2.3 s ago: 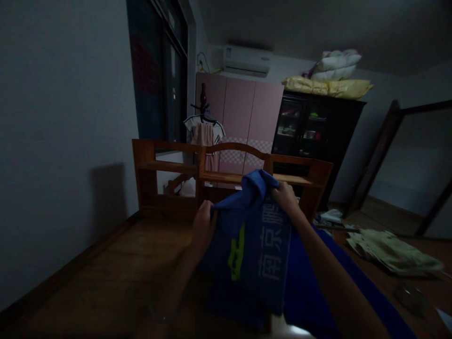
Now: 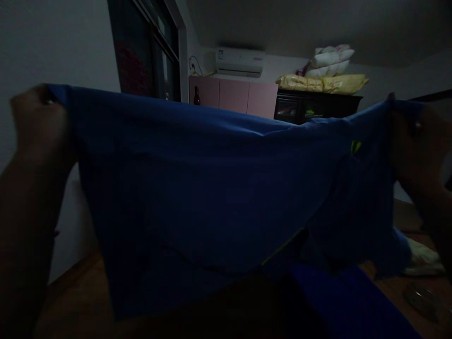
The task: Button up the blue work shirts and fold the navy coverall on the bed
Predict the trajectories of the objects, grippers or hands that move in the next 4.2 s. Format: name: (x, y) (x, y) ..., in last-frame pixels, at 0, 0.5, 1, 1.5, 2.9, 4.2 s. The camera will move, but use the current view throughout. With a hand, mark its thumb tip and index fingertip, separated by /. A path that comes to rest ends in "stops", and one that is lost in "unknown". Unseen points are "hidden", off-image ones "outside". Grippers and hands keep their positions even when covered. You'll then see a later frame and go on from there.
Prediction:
blue work shirt with neon stripes: (230, 198) (223, 300) (221, 309) (219, 299) (221, 296) (217, 305)
right hand: (395, 117)/(396, 114) (291, 223)/(292, 210) (280, 326)/(278, 321) (273, 278)/(272, 279) (271, 300)/(269, 297) (271, 308)/(270, 304)

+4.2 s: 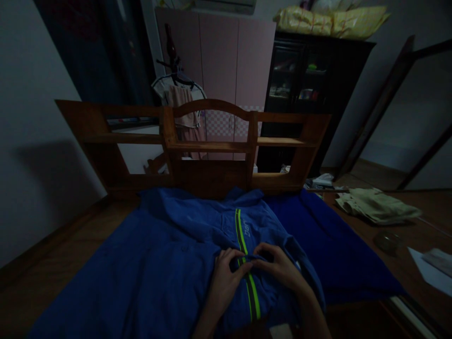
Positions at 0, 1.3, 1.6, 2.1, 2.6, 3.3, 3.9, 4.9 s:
blue work shirt with neon stripes: (198, 264) (200, 262) (199, 258) (198, 257) (199, 258) (201, 246) (195, 259) (198, 263)
left hand: (249, 263)/(247, 259) (248, 259)/(248, 257) (251, 261)/(247, 257) (244, 264)/(246, 262) (221, 259)/(220, 245) (208, 264)/(207, 253) (207, 265)/(207, 262) (207, 273)/(211, 270)
right hand: (253, 262)/(254, 258) (254, 262)/(251, 248) (255, 259)/(249, 249) (252, 260)/(247, 248) (258, 260)/(248, 251) (250, 265)/(246, 256) (225, 254)/(216, 246) (217, 274)/(214, 270)

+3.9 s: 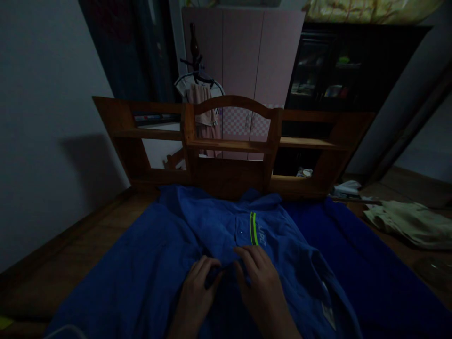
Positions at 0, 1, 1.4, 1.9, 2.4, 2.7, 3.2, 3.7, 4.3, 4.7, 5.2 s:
blue work shirt with neon stripes: (210, 264) (213, 268) (212, 270) (213, 271) (214, 272) (213, 272) (214, 271) (215, 267) (213, 270) stops
left hand: (222, 271)/(221, 267) (222, 281)/(225, 277) (218, 279)/(224, 279) (216, 281)/(220, 278) (220, 281)/(224, 277) (220, 282)/(224, 279) (218, 283)/(223, 271) (216, 281)/(221, 270) (219, 282)/(220, 277) stops
right hand: (242, 265)/(234, 253) (232, 284)/(229, 279) (233, 285)/(229, 279) (231, 284)/(228, 283) (231, 282)/(229, 280) (231, 281)/(229, 280) (232, 281)/(227, 280) (233, 282)/(224, 279) (232, 283)/(228, 281) (229, 285)/(225, 284) (231, 281)/(225, 272)

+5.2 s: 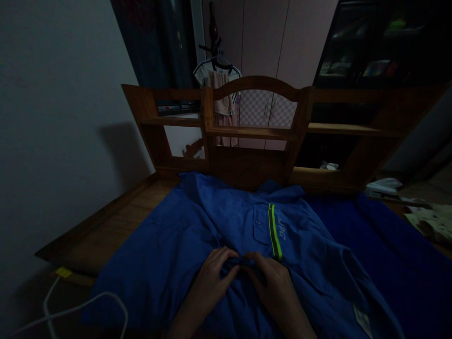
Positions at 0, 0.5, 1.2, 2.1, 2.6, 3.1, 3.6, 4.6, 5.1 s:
left hand: (237, 266)/(240, 263) (238, 270)/(240, 266) (223, 255)/(232, 240) (202, 249)/(203, 235) (205, 254)/(205, 251) (203, 260)/(206, 256) (202, 257)/(205, 250) stops
right hand: (250, 269)/(244, 259) (250, 269)/(245, 265) (248, 267)/(251, 275) (249, 267)/(251, 273) (247, 263)/(247, 252) (222, 256)/(214, 252) (217, 260)/(213, 258) (218, 260)/(211, 258) (215, 265)/(208, 264)

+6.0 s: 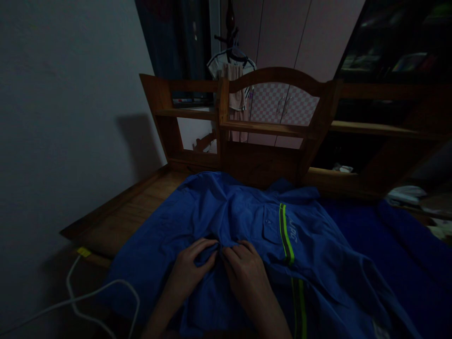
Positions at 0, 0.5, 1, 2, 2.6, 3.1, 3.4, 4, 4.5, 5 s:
blue work shirt with neon stripes: (243, 254) (243, 255) (243, 254) (243, 254) (243, 255) (240, 256) (242, 256) (243, 253) (244, 261) (239, 264)
left hand: (214, 253)/(218, 243) (214, 252)/(217, 243) (215, 251)/(218, 243) (191, 238)/(191, 222) (192, 247)/(185, 243) (192, 245)/(189, 241) (208, 247)/(206, 245) (209, 241)/(210, 238) (208, 247)/(207, 241) (198, 254)/(200, 247)
right hand: (228, 257)/(221, 257) (227, 257)/(222, 258) (227, 257)/(222, 257) (226, 257)/(225, 258) (226, 258)/(225, 257) (226, 258)/(224, 258) (228, 254)/(226, 255) (258, 250)/(259, 246) (233, 249)/(230, 231) (212, 255)/(209, 253)

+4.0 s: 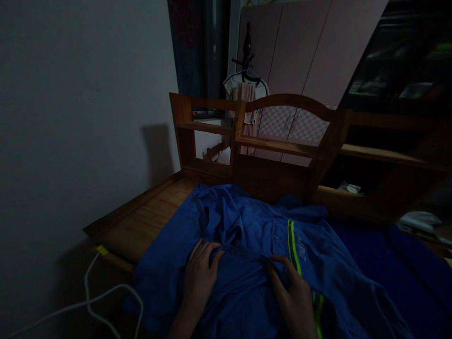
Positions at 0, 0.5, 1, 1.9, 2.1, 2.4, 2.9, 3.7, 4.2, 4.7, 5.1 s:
blue work shirt with neon stripes: (254, 266) (256, 274) (251, 278) (257, 272) (256, 272) (255, 271) (254, 271) (256, 272) stops
left hand: (222, 251)/(222, 248) (222, 257)/(220, 251) (212, 263)/(214, 256) (215, 266)/(215, 261) (216, 266)/(215, 258) (214, 261)/(215, 254) (211, 266)/(208, 258) (214, 263)/(213, 257) (216, 262)/(218, 255) (216, 263)/(217, 258) (217, 264)/(220, 260)
right hand: (270, 265)/(270, 261) (253, 261)/(250, 244) (225, 266)/(222, 263) (227, 268)/(224, 274) (227, 268)/(224, 275) (226, 268)/(224, 275) (223, 273)/(220, 278) (226, 266)/(226, 244) (227, 265)/(227, 242) (228, 266)/(223, 254) (229, 265)/(225, 257)

